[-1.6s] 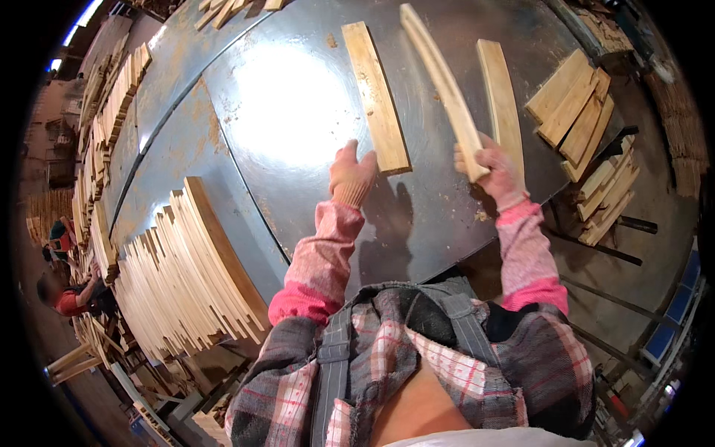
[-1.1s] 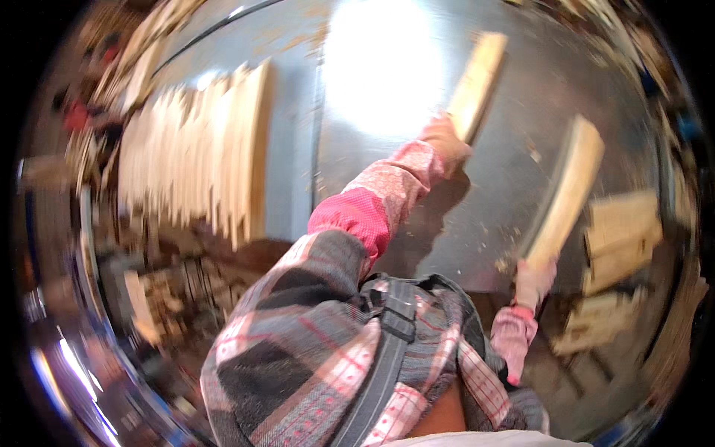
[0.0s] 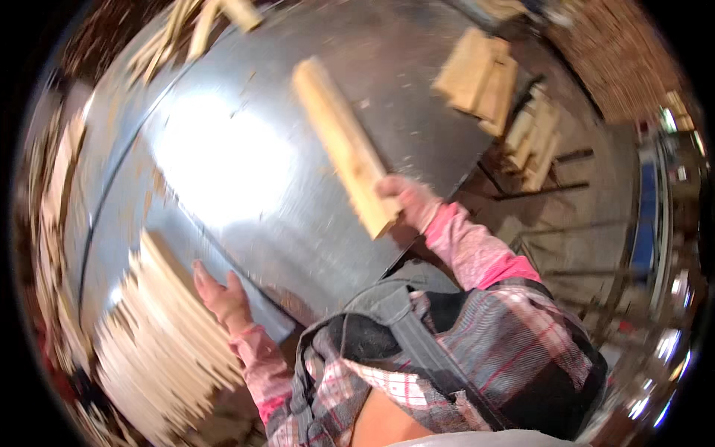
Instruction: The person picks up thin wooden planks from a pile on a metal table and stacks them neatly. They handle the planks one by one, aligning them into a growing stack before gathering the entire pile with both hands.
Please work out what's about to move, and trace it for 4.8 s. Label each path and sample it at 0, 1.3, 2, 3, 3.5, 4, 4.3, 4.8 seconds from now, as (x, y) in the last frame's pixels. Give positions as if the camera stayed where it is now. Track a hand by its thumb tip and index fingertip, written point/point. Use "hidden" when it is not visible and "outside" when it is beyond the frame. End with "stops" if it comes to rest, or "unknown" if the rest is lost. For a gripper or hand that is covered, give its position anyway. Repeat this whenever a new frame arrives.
curved wooden plank: (344, 148) (570, 163) (490, 85) (554, 151) (536, 166) (542, 138) hidden hidden
thin curved wooden plank: hidden (461, 81) (409, 109) (468, 73) (468, 73) (467, 78) (454, 79) (488, 82)
left hand: (228, 272)/(194, 261) (484, 114)/(474, 109) (446, 122)/(436, 126) (501, 100)/(492, 91) (531, 156)/(529, 148) (479, 110)/(466, 94) (448, 114)/(437, 97) (493, 94)/(489, 92)
right hand: (378, 185)/(365, 187) (570, 204)/(552, 186) (523, 150)/(520, 145) (549, 171)/(548, 171) (530, 175)/(527, 179) (536, 149)/(534, 150) (508, 122)/(500, 120) (492, 97)/(478, 101)

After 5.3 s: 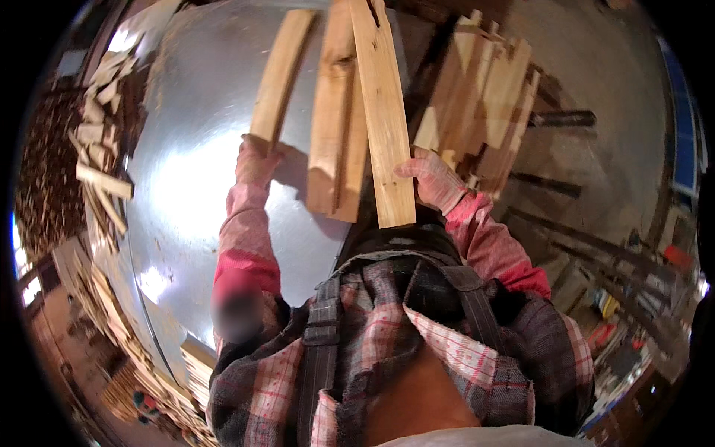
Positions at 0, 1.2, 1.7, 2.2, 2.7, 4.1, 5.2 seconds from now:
thin curved wooden plank: (383, 112) (504, 138) hidden hidden hidden hidden hidden
wide pale wooden plank: (277, 87) (470, 101) (500, 109) (518, 147) (509, 130) hidden hidden
knotted wooden plank: (333, 106) (333, 106) (333, 106) (333, 106) (326, 94) (514, 126) hidden
golden wooden plank: (356, 134) (356, 134) (356, 134) (356, 134) (356, 134) (341, 103) (511, 127)
left hand: (278, 152)/(249, 138) (444, 169)/(459, 158) (457, 178)/(448, 132) (319, 157)/(295, 143) (333, 170)/(306, 161) (353, 177)/(315, 147) (476, 179)/(471, 161)
right hand: (398, 167)/(387, 154) (500, 122)/(502, 127) (487, 143)/(477, 136) (509, 167)/(508, 165) (503, 138)/(509, 135) (518, 117)/(517, 119) (509, 148)/(497, 132)

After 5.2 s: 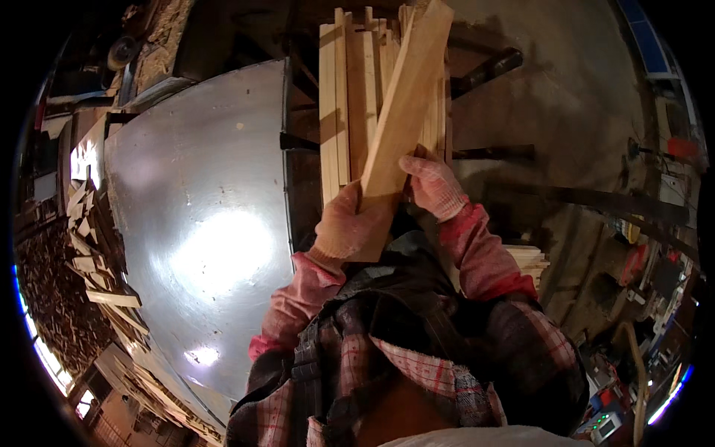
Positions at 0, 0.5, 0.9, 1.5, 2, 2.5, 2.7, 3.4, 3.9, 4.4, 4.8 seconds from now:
golden wooden plank: (400, 129) (465, 123) (440, 115) hidden hidden hidden hidden hidden hidden hidden hidden
stack of wooden planks: (369, 106) (369, 106) (369, 106) (369, 106) (380, 113) (381, 110) (378, 107) (372, 122) (386, 123) (389, 132) (381, 138)
left hand: (383, 206)/(376, 185) (406, 177)/(389, 145) (347, 140)/(312, 116) (345, 126)/(315, 121) (350, 127)/(326, 125) (392, 122)/(365, 118) (392, 123)/(366, 115) (305, 89)/(320, 99) unknown
right hand: (403, 155)/(389, 140) (459, 135)/(459, 125) (437, 122)/(440, 122) (359, 120)/(371, 110) (356, 118)/(365, 120) (392, 116)/(403, 121) (390, 106)/(399, 117) (448, 94)/(445, 99) (455, 93)/(440, 98) (458, 104)/(455, 120) (466, 102)/(449, 115)

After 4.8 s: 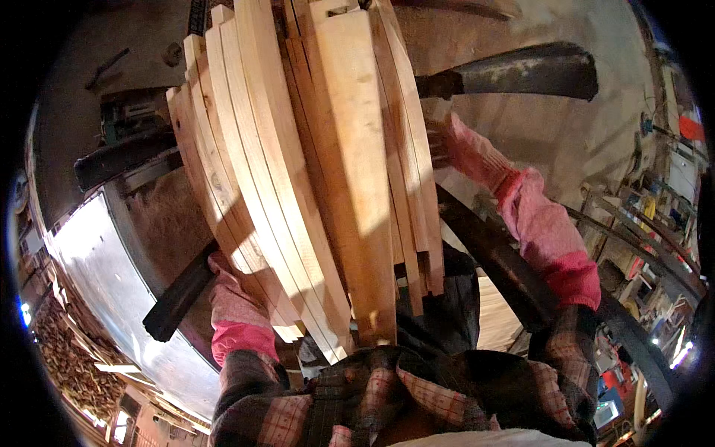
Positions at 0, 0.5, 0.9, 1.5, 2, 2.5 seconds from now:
stack of wooden planks: (318, 179) (328, 177) (332, 160) (326, 78) outside hidden
right hand: (447, 118)/(419, 132) (435, 123)/(416, 123) (417, 145)/(412, 122) (500, 13)/(460, 12) unknown

